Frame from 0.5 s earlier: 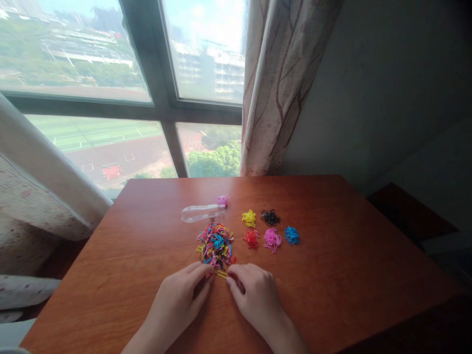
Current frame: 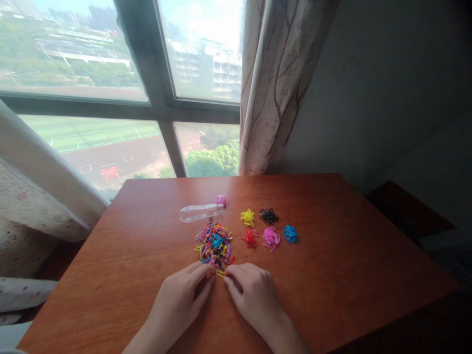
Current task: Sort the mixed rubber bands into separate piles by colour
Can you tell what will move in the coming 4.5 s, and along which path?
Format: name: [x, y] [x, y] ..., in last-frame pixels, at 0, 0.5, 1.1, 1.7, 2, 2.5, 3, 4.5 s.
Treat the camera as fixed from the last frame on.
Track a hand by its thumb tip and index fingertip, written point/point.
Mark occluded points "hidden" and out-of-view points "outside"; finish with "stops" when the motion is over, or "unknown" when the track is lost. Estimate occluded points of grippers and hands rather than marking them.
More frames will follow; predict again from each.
yellow rubber band: [221, 273] [223, 276] [242, 225] [252, 214] hidden hidden hidden hidden
black rubber band: hidden hidden hidden hidden hidden [211, 272] [219, 272] [270, 212]
left hand: [209, 278]/[216, 279] [214, 277]/[220, 280] [237, 229]/[239, 232] [246, 221]/[246, 223] [227, 236]/[228, 239] [203, 269]/[205, 270] [204, 271]/[207, 273] [203, 271]/[205, 278]
right hand: [231, 280]/[226, 281] [233, 275]/[228, 279] [236, 275]/[229, 279] [236, 275]/[228, 278] [236, 276]/[230, 280] [218, 281]/[215, 279] [225, 280]/[220, 283] [275, 217]/[272, 215]

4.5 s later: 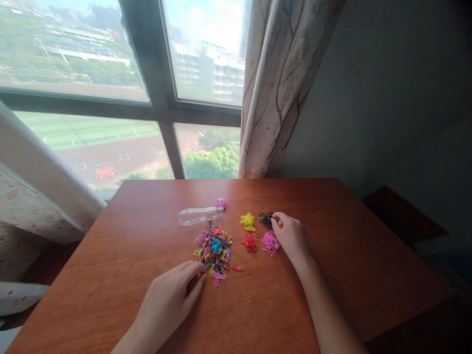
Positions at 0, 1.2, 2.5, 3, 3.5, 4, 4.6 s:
red rubber band: [236, 268] [239, 270] [258, 238] hidden hidden hidden hidden
left hand: [202, 277]/[204, 283] [229, 269]/[229, 275] [249, 240]/[250, 243] [246, 239]/[247, 241] [205, 274]/[209, 278] [208, 280]/[211, 286] [207, 281]/[210, 287]
right hand: [275, 221]/[272, 219] [246, 279]/[239, 283] [246, 279]/[240, 287] [246, 280]/[240, 288] [234, 283]/[229, 285] [235, 269]/[232, 266] [239, 266]/[235, 271]

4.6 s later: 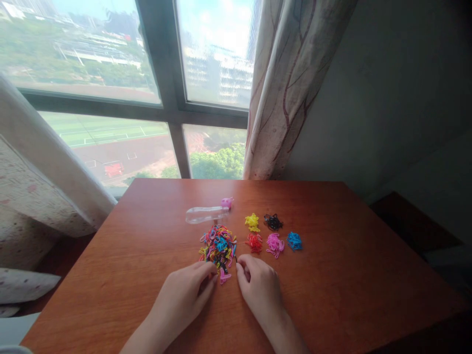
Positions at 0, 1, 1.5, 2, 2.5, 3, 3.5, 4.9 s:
black rubber band: [236, 261] [275, 224] [274, 223] hidden hidden hidden hidden hidden
pink rubber band: hidden hidden hidden [223, 275] [223, 275] [219, 271] [252, 253] hidden
left hand: [212, 278]/[215, 284] [211, 279]/[214, 286] [211, 280]/[215, 286] [214, 282]/[215, 287] [216, 279]/[220, 285] [211, 275]/[214, 277] [244, 254]/[244, 259] [223, 261]/[223, 267]
right hand: [243, 265]/[239, 270] [279, 228]/[277, 232] [276, 226]/[275, 229] [245, 269]/[241, 275] [245, 270]/[240, 276] [244, 271]/[240, 277] [246, 277]/[242, 282] [244, 276]/[239, 281]

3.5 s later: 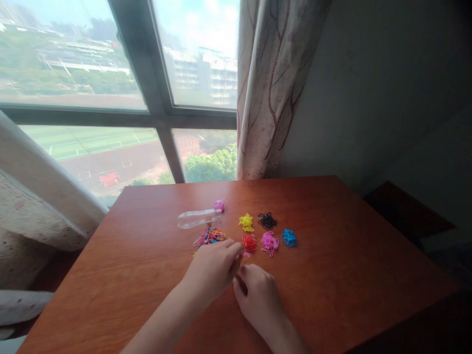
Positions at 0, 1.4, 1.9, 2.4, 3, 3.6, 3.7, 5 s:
black rubber band: [222, 273] [222, 273] [222, 271] [223, 273] [240, 255] [272, 222] [272, 222] hidden
left hand: [238, 256]/[238, 261] [216, 265]/[217, 271] [207, 283]/[213, 287] stops
right hand: [241, 279]/[237, 284] [239, 278]/[234, 283] [233, 276]/[227, 279] [232, 278]/[227, 281] [248, 258]/[245, 261] [279, 223]/[277, 225] [279, 224]/[277, 225] [234, 285]/[229, 289]

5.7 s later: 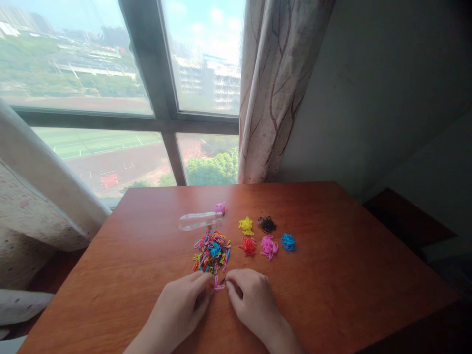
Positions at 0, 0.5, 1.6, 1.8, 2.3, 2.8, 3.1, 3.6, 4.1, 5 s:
pink rubber band: [216, 281] [216, 279] [220, 281] [221, 279] [266, 244] [268, 241] hidden hidden hidden hidden
black rubber band: [223, 281] [223, 281] hidden hidden hidden hidden hidden [224, 280] [225, 280] [274, 223]
left hand: [206, 288]/[212, 295] [207, 286]/[213, 287] [218, 284]/[217, 292] [219, 282]/[218, 291] [260, 249]/[263, 252] [264, 246]/[266, 248] [234, 252]/[236, 258] [209, 285]/[214, 288] [211, 286]/[216, 286] [210, 286]/[213, 294]
right hand: [232, 284]/[226, 288] [233, 284]/[225, 286] [225, 289]/[222, 284] [231, 283]/[224, 285] [235, 288]/[230, 290] [236, 286]/[231, 292] [242, 276]/[236, 281] [235, 280]/[228, 279] [235, 281]/[230, 285] [281, 222]/[279, 225]

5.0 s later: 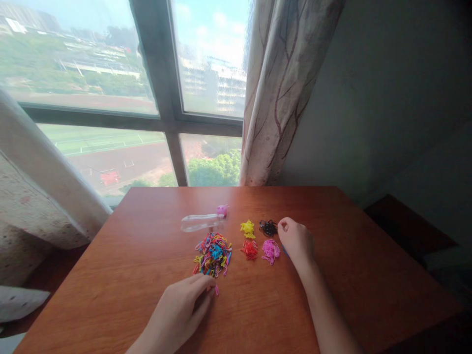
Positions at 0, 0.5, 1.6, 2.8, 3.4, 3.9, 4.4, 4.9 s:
pink rubber band: [217, 289] [217, 289] [217, 290] [275, 247] hidden hidden hidden hidden
left hand: [211, 289]/[214, 298] [209, 290]/[213, 299] [210, 288]/[211, 296] [269, 245]/[270, 248] [206, 254]/[209, 252] [194, 261]/[195, 265] [202, 267]/[206, 268] [199, 267]/[203, 269]
right hand: [284, 226]/[281, 229] [279, 228]/[277, 231] [238, 287]/[232, 292] [237, 289]/[233, 297] [237, 288]/[231, 295] [237, 271]/[233, 254] [230, 266]/[223, 256] [220, 260]/[220, 263]

